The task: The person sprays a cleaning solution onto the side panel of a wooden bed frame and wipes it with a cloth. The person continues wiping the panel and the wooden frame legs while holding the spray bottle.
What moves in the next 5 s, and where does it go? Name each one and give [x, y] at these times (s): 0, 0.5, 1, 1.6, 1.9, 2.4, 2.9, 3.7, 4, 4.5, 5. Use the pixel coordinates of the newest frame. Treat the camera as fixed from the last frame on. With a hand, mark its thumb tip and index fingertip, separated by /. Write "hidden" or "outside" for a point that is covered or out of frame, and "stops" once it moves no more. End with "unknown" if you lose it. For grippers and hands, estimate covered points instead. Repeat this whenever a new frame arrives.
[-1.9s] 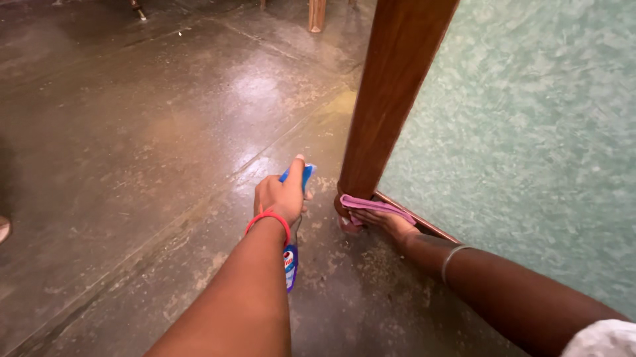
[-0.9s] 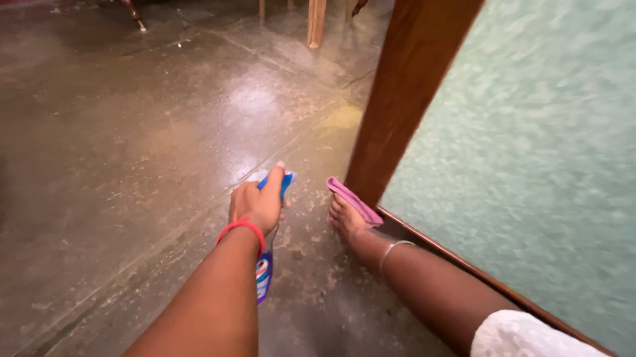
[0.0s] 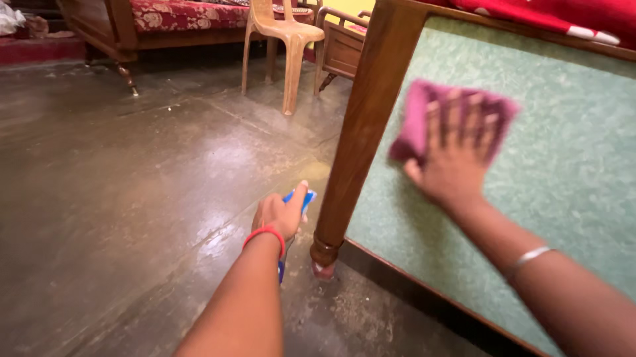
Colin spray bottle with blue trigger: [289, 241] [294, 243] [303, 231] [397, 165] [436, 155] [425, 149] [401, 131] [369, 118] [350, 135] [309, 190] [306, 259]
pink cleaning cloth: [452, 124] [379, 207] [366, 235] outside outside [453, 165] [600, 130] [484, 78] [455, 67] [398, 180] [376, 228]
left hand: [305, 183]/[299, 222] [312, 190]/[303, 224] [325, 175]/[313, 210] [467, 52]/[446, 109] [513, 45]/[472, 124] [481, 23]/[464, 79] outside/[448, 38] outside/[411, 31] outside/[387, 54] [328, 92]/[329, 133] [317, 190]/[322, 217]
right hand: [405, 161]/[438, 100] [364, 231]/[360, 193] [375, 255]/[351, 224] [565, 148]/outside [612, 182]/outside [425, 185]/[422, 145] [551, 147]/[597, 96] [439, 94]/[465, 34] [412, 79]/[433, 15] [371, 198]/[373, 160] [363, 252]/[350, 225]

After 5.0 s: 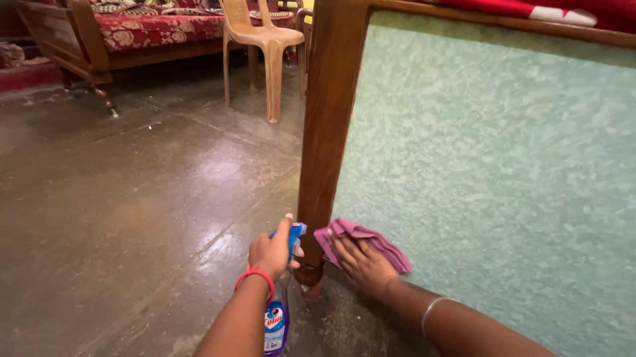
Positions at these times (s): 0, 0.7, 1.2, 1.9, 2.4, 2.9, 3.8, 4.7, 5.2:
Colin spray bottle with blue trigger: [281, 290] [288, 289] [279, 282] [237, 299] [284, 290] [280, 289] [311, 270] [319, 275] [308, 267]
pink cleaning cloth: [362, 246] [384, 276] [538, 317] [369, 230] outside [479, 227] [609, 168] [432, 200] [367, 245]
left hand: [290, 214]/[299, 241] [306, 222]/[308, 254] [299, 206]/[305, 235] [266, 225]/[264, 250] [306, 209]/[312, 240] [310, 216]/[307, 246] [342, 199]/[338, 231] [339, 204]/[339, 230] [331, 204]/[324, 244]
right hand: [350, 273]/[334, 244] [391, 306]/[361, 282] [530, 352]/[498, 329] [360, 256]/[339, 236] [581, 275]/[571, 228] [443, 253]/[430, 214] [529, 180]/[557, 127] [396, 223]/[391, 186] [361, 277]/[337, 250]

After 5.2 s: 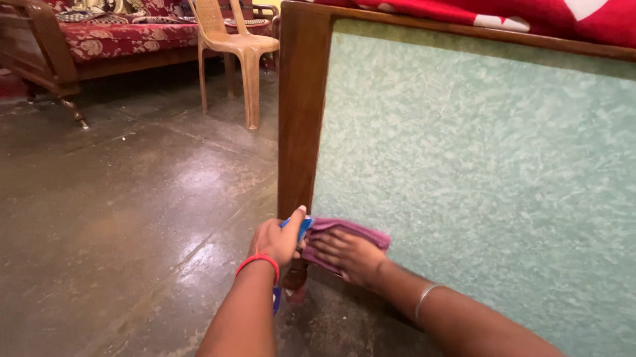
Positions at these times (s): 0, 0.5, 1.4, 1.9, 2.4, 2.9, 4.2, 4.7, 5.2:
Colin spray bottle with blue trigger: [283, 270] [279, 266] [280, 264] [271, 274] [269, 273] [277, 263] [446, 178] [415, 168] [346, 152]
pink cleaning cloth: [344, 244] [525, 119] [396, 86] [358, 115] [341, 264] [436, 180] outside [631, 201] [423, 237]
left hand: [303, 205]/[298, 245] [296, 192]/[298, 231] [298, 197]/[295, 238] [289, 201]/[288, 239] [288, 203]/[285, 242] [304, 181]/[305, 216] [509, 9]/[494, 124] outside/[467, 91] outside/[388, 84]
right hand: [340, 276]/[315, 251] [457, 136]/[480, 76] [347, 110]/[350, 51] [314, 137]/[320, 87] [330, 293]/[317, 270] [412, 201]/[396, 170] outside [546, 201]/[605, 148] [411, 267]/[387, 232]

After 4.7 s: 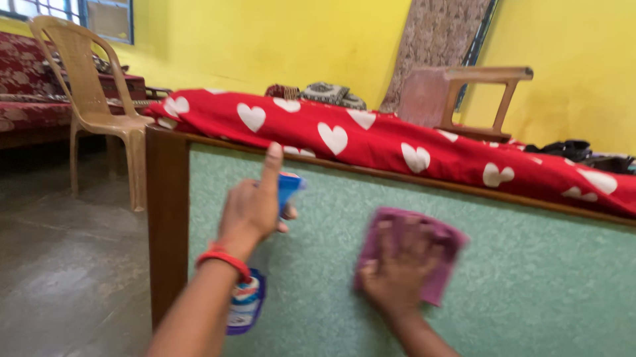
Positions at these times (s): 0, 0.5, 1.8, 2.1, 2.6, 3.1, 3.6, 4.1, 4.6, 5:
Colin spray bottle with blue trigger: [256, 258] [195, 255] [185, 252] [181, 260] [178, 270] [186, 270] [169, 283] [153, 287] [173, 291] [190, 303]
pink cleaning cloth: [409, 254] [298, 306] [316, 195] [519, 244] [385, 221] [242, 283] [530, 281] [316, 273] [296, 296] [498, 352]
left hand: [274, 147]/[293, 194] [211, 132]/[233, 194] [183, 118]/[224, 172] [190, 117]/[227, 179] [204, 142]/[227, 198] [212, 154]/[228, 205] [204, 156]/[219, 214] [190, 167]/[202, 225] [211, 178]/[218, 228] [237, 198]/[232, 254]
right hand: [370, 260]/[387, 221] [291, 337]/[266, 308] [290, 225]/[276, 185] [479, 254]/[505, 212] [348, 238]/[349, 193] [230, 328]/[200, 292] [487, 306]/[489, 261] [289, 306]/[271, 276] [278, 331]/[257, 301] outside

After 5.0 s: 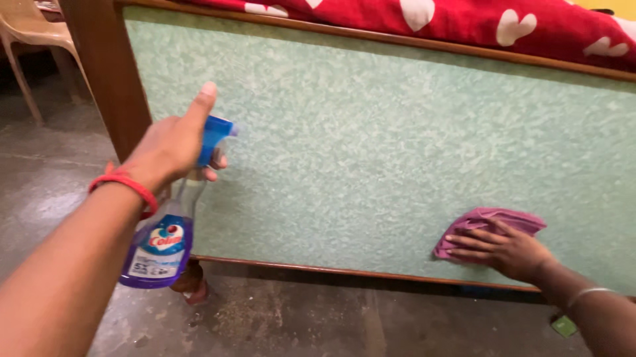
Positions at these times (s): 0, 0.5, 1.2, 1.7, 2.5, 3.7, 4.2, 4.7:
Colin spray bottle with blue trigger: [180, 204] [178, 201] [172, 214] [204, 207] [226, 196] [406, 191] [334, 218] [288, 225]
pink cleaning cloth: [488, 233] [362, 245] [279, 243] [516, 206] [274, 219] [548, 188] [418, 141] [364, 145]
left hand: [209, 85]/[218, 155] [196, 88]/[211, 142] [199, 107]/[210, 158] [237, 104]/[239, 153] [253, 88]/[262, 141] [416, 94]/[414, 156] [300, 134]/[325, 162] [244, 137]/[276, 163]
right hand: [483, 259]/[446, 250] [373, 273]/[336, 261] [284, 275]/[252, 257] [490, 239]/[480, 206] [270, 255]/[236, 226] [506, 188]/[566, 166] [368, 151]/[411, 107] [344, 168]/[337, 126]

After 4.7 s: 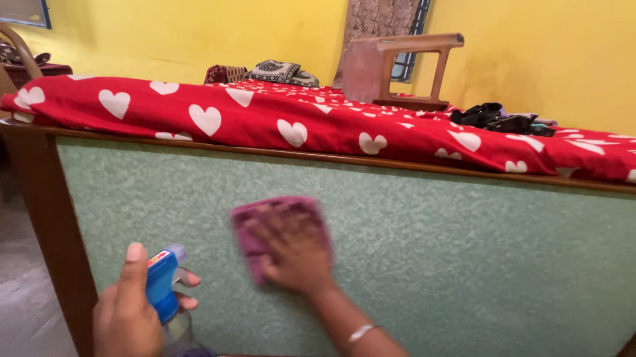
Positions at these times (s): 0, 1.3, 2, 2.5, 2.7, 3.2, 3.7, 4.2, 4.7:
Colin spray bottle with blue trigger: [176, 329] [154, 302] [209, 328] [179, 329] [168, 328] [214, 321] [237, 318] [197, 331] [248, 326]
pink cleaning cloth: [281, 236] [292, 194] [504, 238] [275, 232] [224, 282] [381, 247] [423, 257] [240, 278] [430, 297]
left hand: [131, 246]/[179, 262] [118, 251]/[162, 271] [182, 249]/[223, 265] [146, 244]/[192, 267] [138, 241]/[175, 270] [195, 236]/[225, 255] [221, 234]/[249, 255] [177, 244]/[208, 268] [239, 242]/[262, 261]
right hand: [265, 258]/[253, 220] [262, 212]/[263, 172] [479, 224]/[522, 215] [243, 249]/[246, 212] [200, 323]/[181, 300] [353, 268]/[355, 232] [387, 277]/[406, 239] [216, 321]/[214, 306] [431, 324]/[402, 293]

